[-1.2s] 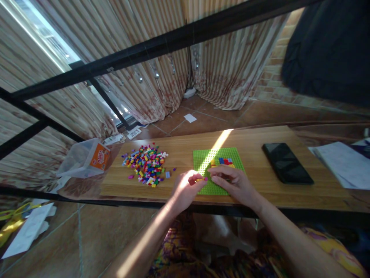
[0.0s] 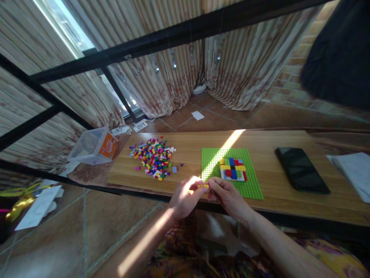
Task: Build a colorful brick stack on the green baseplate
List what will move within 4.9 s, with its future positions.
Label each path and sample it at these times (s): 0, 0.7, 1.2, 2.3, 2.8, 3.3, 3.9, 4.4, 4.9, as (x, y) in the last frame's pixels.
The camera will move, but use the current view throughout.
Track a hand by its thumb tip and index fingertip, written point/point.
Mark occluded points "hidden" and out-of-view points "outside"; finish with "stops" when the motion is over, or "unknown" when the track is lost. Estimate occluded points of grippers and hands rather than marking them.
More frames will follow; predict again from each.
bunch of yellow bricks: (203, 186) (169, 189) (158, 185) (150, 189) (151, 187) (165, 185) (168, 183) (167, 192) (170, 193)
left hand: (206, 188)/(205, 189) (169, 190)/(171, 188) (158, 187)/(160, 183) (149, 191)/(152, 188) (150, 190)/(153, 183) (147, 171)/(146, 164) (147, 166)/(147, 163) (161, 183)/(163, 184) (152, 153)/(152, 149)
right hand: (209, 181)/(208, 190) (189, 175)/(188, 174) (174, 172)/(172, 167) (168, 177)/(164, 176) (155, 185)/(155, 179) (165, 184)/(168, 182) (169, 183)/(169, 180) (168, 176)/(164, 179) (169, 182)/(167, 184)

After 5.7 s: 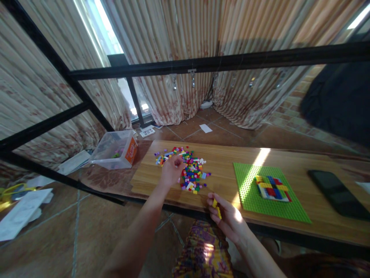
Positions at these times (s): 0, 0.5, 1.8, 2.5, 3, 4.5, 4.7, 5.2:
bunch of yellow bricks: (217, 208) (217, 213) (220, 216) (220, 217) (220, 217) hidden (242, 231) (226, 248)
yellow brick: hidden hidden hidden hidden hidden hidden (304, 236) (316, 235)
left hand: (184, 164)/(185, 164) (201, 185)/(203, 183) (179, 171)/(178, 164) (158, 173)/(160, 170) (165, 162)/(166, 158) unknown
right hand: (215, 196)/(210, 196) (212, 200)/(208, 202) (215, 203)/(210, 205) (216, 203)/(210, 205) (215, 203)/(210, 205) (271, 220)/(260, 205) (296, 233)/(292, 222) (312, 232)/(301, 221)

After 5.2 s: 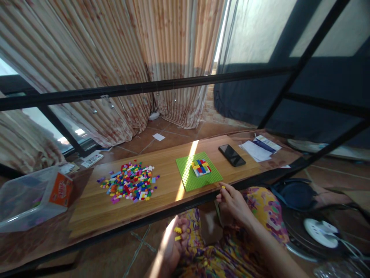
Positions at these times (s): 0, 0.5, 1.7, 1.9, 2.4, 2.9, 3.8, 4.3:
yellow brick: (223, 188) (216, 171) (206, 161) (206, 161) (205, 160) (204, 160) (209, 168) (208, 169)
left hand: (179, 216)/(185, 222) (178, 211)/(184, 216) (177, 180)/(178, 180) (178, 182)/(178, 181) stops
right hand: (219, 187)/(217, 183) (215, 171)/(215, 167) (208, 160)/(204, 161) (208, 161)/(204, 162) (208, 159)/(206, 160) (207, 159)/(204, 159) (211, 169)/(212, 171) (210, 170)/(211, 172)

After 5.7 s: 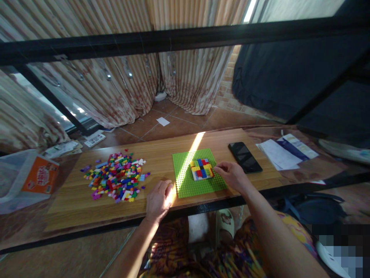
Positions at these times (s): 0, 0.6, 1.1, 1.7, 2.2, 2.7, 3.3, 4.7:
bunch of yellow bricks: hidden hidden (149, 183) (173, 194) hidden hidden (156, 185) (156, 185)
left hand: (171, 187)/(172, 184) (162, 180)/(166, 178) (137, 172)/(152, 174) (168, 183)/(178, 186) (163, 181)/(166, 178) (162, 184)/(162, 179) (141, 181)/(144, 176) (193, 179)/(193, 168)
right hand: (215, 168)/(215, 172) (209, 174)/(212, 175) (211, 175)/(213, 175) (173, 190)/(173, 190) (181, 185)/(181, 190) (185, 187)/(183, 189) (186, 186)/(185, 189) (207, 166)/(207, 166)

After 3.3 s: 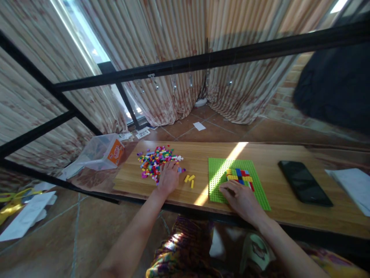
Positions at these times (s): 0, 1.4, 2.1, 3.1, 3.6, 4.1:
left hand: (179, 173)/(181, 169) (229, 185)/(231, 174) (232, 181)/(230, 177) (234, 187)/(231, 180) (217, 179)/(213, 169) (151, 170)/(154, 166)
right hand: (221, 189)/(219, 193) (248, 176)/(247, 177) (235, 180)/(242, 178) (237, 183)/(244, 180) (239, 184)/(244, 180) (247, 185)/(249, 184)

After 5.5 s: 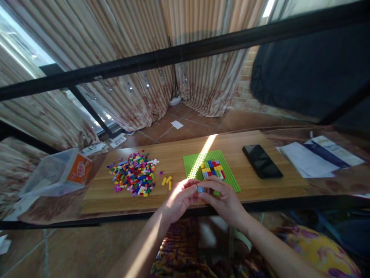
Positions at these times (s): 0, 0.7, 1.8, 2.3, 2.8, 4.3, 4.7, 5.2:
light blue brick: (200, 189) (216, 184) (225, 172) (220, 170) (222, 173) stops
left hand: (198, 187)/(200, 184) (197, 198)/(197, 197) (186, 193)/(186, 192) (186, 193)/(186, 191) (186, 195)/(185, 193) (175, 200)/(176, 194) (164, 199)/(164, 195) (141, 198)/(141, 196)
right hand: (200, 195)/(196, 189) (216, 188)/(214, 186) (223, 166)/(222, 167) (219, 168)/(220, 168) (226, 166)/(224, 167) (195, 201)/(196, 202) (192, 199)/(191, 198) (195, 197)/(193, 197)

